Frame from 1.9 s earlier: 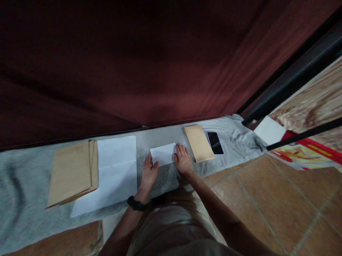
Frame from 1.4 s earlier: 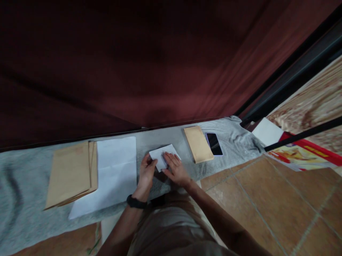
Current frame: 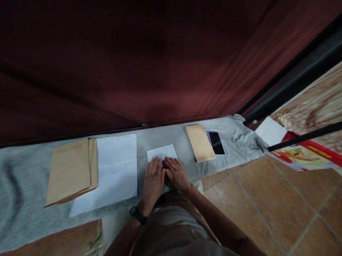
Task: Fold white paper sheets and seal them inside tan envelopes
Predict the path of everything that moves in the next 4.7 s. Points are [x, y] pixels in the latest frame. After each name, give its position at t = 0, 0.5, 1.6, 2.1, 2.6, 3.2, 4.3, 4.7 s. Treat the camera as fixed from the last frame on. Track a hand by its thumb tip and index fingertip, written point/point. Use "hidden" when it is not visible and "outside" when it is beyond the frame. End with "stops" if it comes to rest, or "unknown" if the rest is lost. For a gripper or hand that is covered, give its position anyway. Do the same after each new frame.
left hand: [163, 171]/[161, 159] [163, 177]/[163, 163] [165, 171]/[163, 158] [162, 168]/[162, 156] [159, 169]/[156, 157] [160, 167]/[157, 154] [154, 163]/[150, 152] [163, 160]/[162, 149]
right hand: [167, 171]/[164, 161] [163, 174]/[162, 162] [174, 170]/[174, 158] [163, 166]/[161, 157] [168, 163]/[169, 152] [171, 161]/[171, 151] [172, 155]/[172, 146] [163, 156]/[162, 148]

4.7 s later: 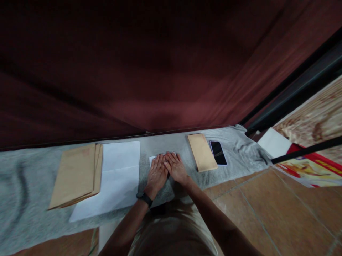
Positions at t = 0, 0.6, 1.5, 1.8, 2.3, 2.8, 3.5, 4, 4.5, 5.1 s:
folded white paper: [162, 159] [164, 164] stops
left hand: [164, 168]/[165, 157] [160, 168]/[156, 157] [156, 171]/[150, 160] [156, 171]/[150, 159] [163, 174]/[165, 163] [168, 180]/[164, 166] [166, 178]/[155, 166] [164, 177]/[153, 166] [160, 178]/[154, 166] [160, 177]/[154, 165]
right hand: [165, 163]/[164, 156] [171, 162]/[172, 152] [177, 159]/[176, 154] [176, 159]/[175, 157] [177, 162]/[178, 165] [178, 163]/[180, 167] [179, 163]/[180, 168] [181, 161]/[178, 159] [165, 173]/[164, 163] [181, 169]/[182, 159]

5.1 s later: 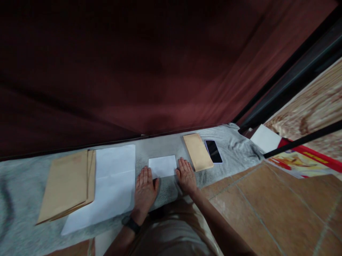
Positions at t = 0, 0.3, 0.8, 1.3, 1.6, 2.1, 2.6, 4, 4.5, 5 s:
folded white paper: [162, 166] [162, 167] [163, 166] [167, 158] [164, 165] [164, 168] [163, 166] [165, 165] [163, 169] [163, 168]
left hand: [157, 180]/[150, 168] [155, 179]/[152, 168] [156, 172]/[149, 163] [160, 170]/[157, 164] [156, 174]/[148, 162] [154, 173]/[151, 162] [162, 190]/[163, 175] [159, 178]/[162, 167] [158, 186]/[154, 172] [162, 195]/[163, 180]
right hand: [178, 170]/[179, 160] [169, 178]/[169, 166] [166, 179]/[166, 167] [171, 163]/[168, 161] [174, 166]/[173, 164] [178, 169]/[177, 164] [165, 174]/[163, 165] [164, 175]/[162, 166] [170, 176]/[169, 166] [171, 183]/[168, 172]

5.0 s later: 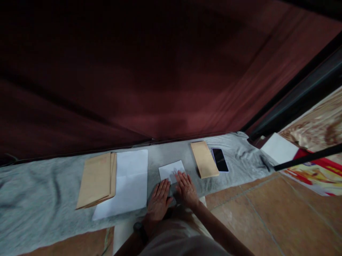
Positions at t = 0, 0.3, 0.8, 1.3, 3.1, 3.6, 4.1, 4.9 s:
tan envelope: [95, 180] [95, 180] [95, 180] [95, 180] [91, 178] [111, 181] [139, 190] [148, 194]
left hand: [170, 197]/[171, 183] [168, 199]/[167, 185] [168, 200]/[165, 186] [141, 193]/[140, 182] [83, 191]/[83, 191] [122, 194]/[117, 195] [151, 200]/[147, 198] [158, 208]/[154, 205]
right hand: [178, 187]/[176, 176] [175, 190]/[173, 179] [182, 186]/[181, 175] [183, 187]/[182, 175] [183, 186]/[182, 175] [183, 186]/[182, 175] [166, 187]/[165, 183] [168, 193]/[167, 195]

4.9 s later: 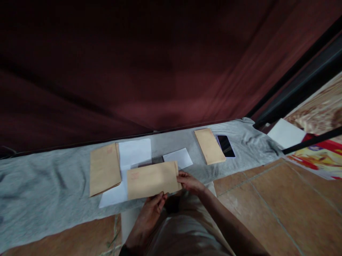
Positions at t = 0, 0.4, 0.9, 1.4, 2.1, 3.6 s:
tan envelope: [153, 180] [154, 180] [156, 185] [158, 182] [159, 180] [162, 179]
left hand: [164, 193]/[159, 191] [170, 197]/[167, 188] [170, 193]/[172, 171] [167, 190]/[172, 168] [167, 190]/[175, 168] [169, 186]/[171, 166]
right hand: [174, 179]/[172, 181] [173, 179]/[172, 180] [178, 184]/[175, 183] [179, 179]/[176, 177] [181, 177]/[178, 175] [182, 175]/[180, 174]

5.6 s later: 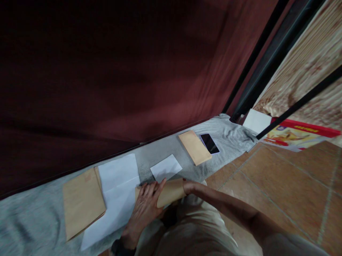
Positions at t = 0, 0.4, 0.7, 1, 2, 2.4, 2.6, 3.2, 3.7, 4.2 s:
folded white paper: [166, 169] [166, 169] [166, 169] [166, 169] [171, 164] [168, 168] [168, 171] [166, 174] stops
tan envelope: [160, 195] [160, 196] [159, 195] [156, 195] [136, 194] [135, 194] [136, 194] [141, 193] [145, 192] [146, 191]
left hand: [159, 200]/[164, 180] [159, 202]/[165, 182] [156, 202]/[163, 182] [153, 200]/[160, 180] [142, 200]/[132, 182] [142, 199]/[133, 182] [142, 200]/[132, 182] [146, 201]/[138, 181] [148, 200]/[143, 179] [150, 198]/[144, 178]

